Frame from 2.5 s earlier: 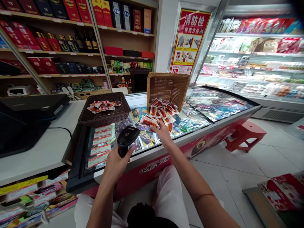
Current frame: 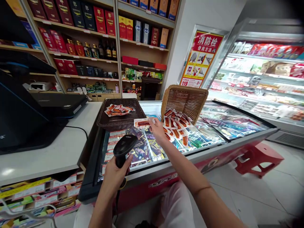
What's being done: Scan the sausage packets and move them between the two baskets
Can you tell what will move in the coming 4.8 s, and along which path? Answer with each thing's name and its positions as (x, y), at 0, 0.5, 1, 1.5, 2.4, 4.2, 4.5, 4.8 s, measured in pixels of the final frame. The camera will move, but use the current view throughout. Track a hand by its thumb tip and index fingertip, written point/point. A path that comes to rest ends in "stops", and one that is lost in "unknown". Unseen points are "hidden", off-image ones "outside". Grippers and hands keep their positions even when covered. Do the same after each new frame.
black handheld barcode scanner: (124, 148) (145, 150) (146, 150) (136, 148) (111, 147) (145, 152) (130, 140) (108, 138)
orange sausage packet: (143, 123) (168, 133) (167, 134) (176, 117) hidden hidden hidden hidden
orange sausage packet: hidden hidden hidden hidden (121, 111) (176, 127) (176, 116) hidden
left hand: (134, 154)/(129, 161) (153, 158)/(146, 166) (156, 159)/(148, 164) (146, 154)/(139, 160) (117, 150)/(114, 161) (154, 161)/(145, 165) (140, 146)/(132, 153) (118, 142)/(113, 151)
right hand: (148, 118)/(149, 121) (173, 136)/(171, 134) (174, 134)/(173, 134) (177, 117)/(179, 114) (123, 114)/(124, 111) (174, 126)/(176, 125) (171, 113)/(173, 112) (132, 112)/(131, 111)

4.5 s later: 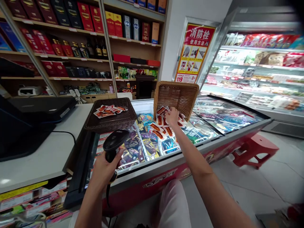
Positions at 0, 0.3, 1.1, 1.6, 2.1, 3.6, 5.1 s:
black handheld barcode scanner: (115, 143) (91, 143) (90, 149) (115, 150) (131, 151) (90, 149) (122, 149)
orange sausage packet: hidden hidden (106, 112) (141, 129) (155, 135) hidden hidden
left hand: (125, 149)/(118, 156) (103, 146)/(99, 155) (98, 153)/(96, 161) (124, 157)/(119, 165) (141, 161)/(133, 167) (95, 152)/(95, 165) (131, 158)/(125, 163)
right hand: (162, 111)/(163, 110) (121, 112)/(121, 112) (109, 113)/(108, 114) (149, 138)/(144, 138) (160, 147)/(156, 146) unknown

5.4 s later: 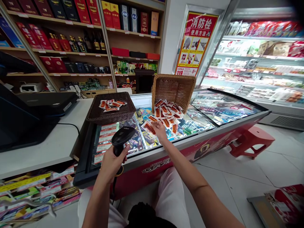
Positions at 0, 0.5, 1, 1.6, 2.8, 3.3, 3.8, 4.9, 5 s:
black handheld barcode scanner: (122, 138) (132, 141) (120, 136) (95, 138) (130, 145) (130, 142) (130, 140) (89, 111) (93, 106)
orange sausage packet: (150, 128) (151, 127) (166, 105) hidden hidden hidden hidden hidden hidden
orange sausage packet: hidden hidden hidden (110, 106) (152, 132) (154, 133) (159, 114) hidden hidden
left hand: (130, 145)/(125, 150) (138, 150)/(132, 155) (128, 142)/(122, 150) (100, 140)/(98, 153) (138, 154)/(131, 159) unknown
right hand: (151, 124)/(154, 124) (152, 123)/(155, 123) (167, 103)/(166, 102) (112, 109)/(113, 107) (155, 135)/(150, 136) (157, 137)/(152, 138) (164, 116)/(156, 112) (112, 114)/(113, 110) (111, 109)/(114, 106)

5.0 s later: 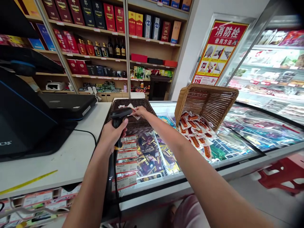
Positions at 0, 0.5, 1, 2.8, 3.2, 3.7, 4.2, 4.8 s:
black handheld barcode scanner: (120, 115) (144, 119) (143, 117) (122, 112) (143, 118) (142, 119) (142, 119) (145, 119)
orange sausage packet: (133, 111) (167, 110) (159, 110) hidden hidden hidden hidden hidden
orange sausage packet: hidden hidden hidden (142, 100) (162, 112) stops
left hand: (131, 119)/(124, 124) (151, 125)/(143, 128) (151, 124)/(143, 129) (130, 118)/(126, 121) (147, 126)/(142, 129) (147, 127)/(140, 131) (147, 126)/(141, 130) (151, 127)/(143, 131)
right hand: (131, 115)/(134, 113) (166, 105)/(167, 108) (158, 111)/(161, 111) (140, 99)/(146, 97) (165, 113)/(169, 118) (164, 113)/(168, 117) stops

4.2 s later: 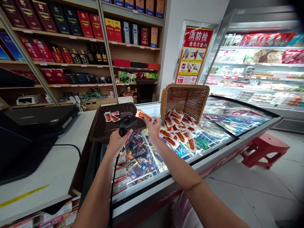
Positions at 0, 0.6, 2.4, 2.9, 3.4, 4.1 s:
black handheld barcode scanner: (126, 124) (129, 124) (98, 124) (121, 125) (128, 127) (123, 124)
orange sausage packet: (115, 118) (115, 118) (112, 115) (152, 113) (148, 118) (164, 111)
left hand: (132, 130)/(127, 136) (136, 131)/(129, 137) (107, 127)/(104, 131) (127, 133)/(121, 136) (132, 135)/(124, 138) (130, 130)/(122, 135)
right hand: (145, 117)/(152, 120) (146, 116)/(151, 118) (113, 114)/(118, 112) (150, 112)/(151, 112) (143, 119)/(147, 118) (159, 110)/(162, 110)

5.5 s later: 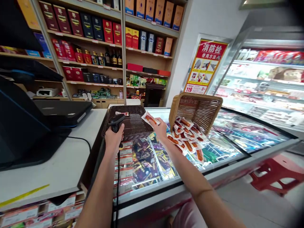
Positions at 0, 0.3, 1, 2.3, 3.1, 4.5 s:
black handheld barcode scanner: (116, 122) (140, 128) hidden (105, 124) (139, 124) (147, 127)
orange sausage packet: (150, 119) (165, 122) (182, 121) hidden hidden hidden
orange sausage packet: (122, 113) (122, 113) (122, 113) (120, 114) (168, 120) (164, 120)
left hand: (125, 125)/(120, 129) (145, 136)/(138, 137) unknown
right hand: (149, 118)/(151, 120) (163, 121)/(161, 124) (182, 119)/(180, 120) (119, 115)/(121, 115) (163, 120)/(164, 119) (161, 121)/(165, 122)

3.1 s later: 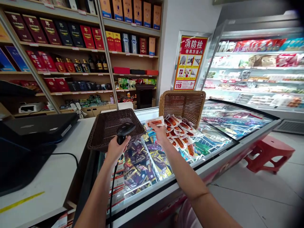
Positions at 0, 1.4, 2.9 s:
black handheld barcode scanner: (125, 131) (134, 133) hidden
dark brown wicker basket: (115, 128) (115, 128) (121, 111)
left hand: (132, 136)/(126, 141) (138, 140)/(132, 146) unknown
right hand: (149, 123)/(152, 122) (148, 124)/(153, 124) (144, 130)/(141, 128)

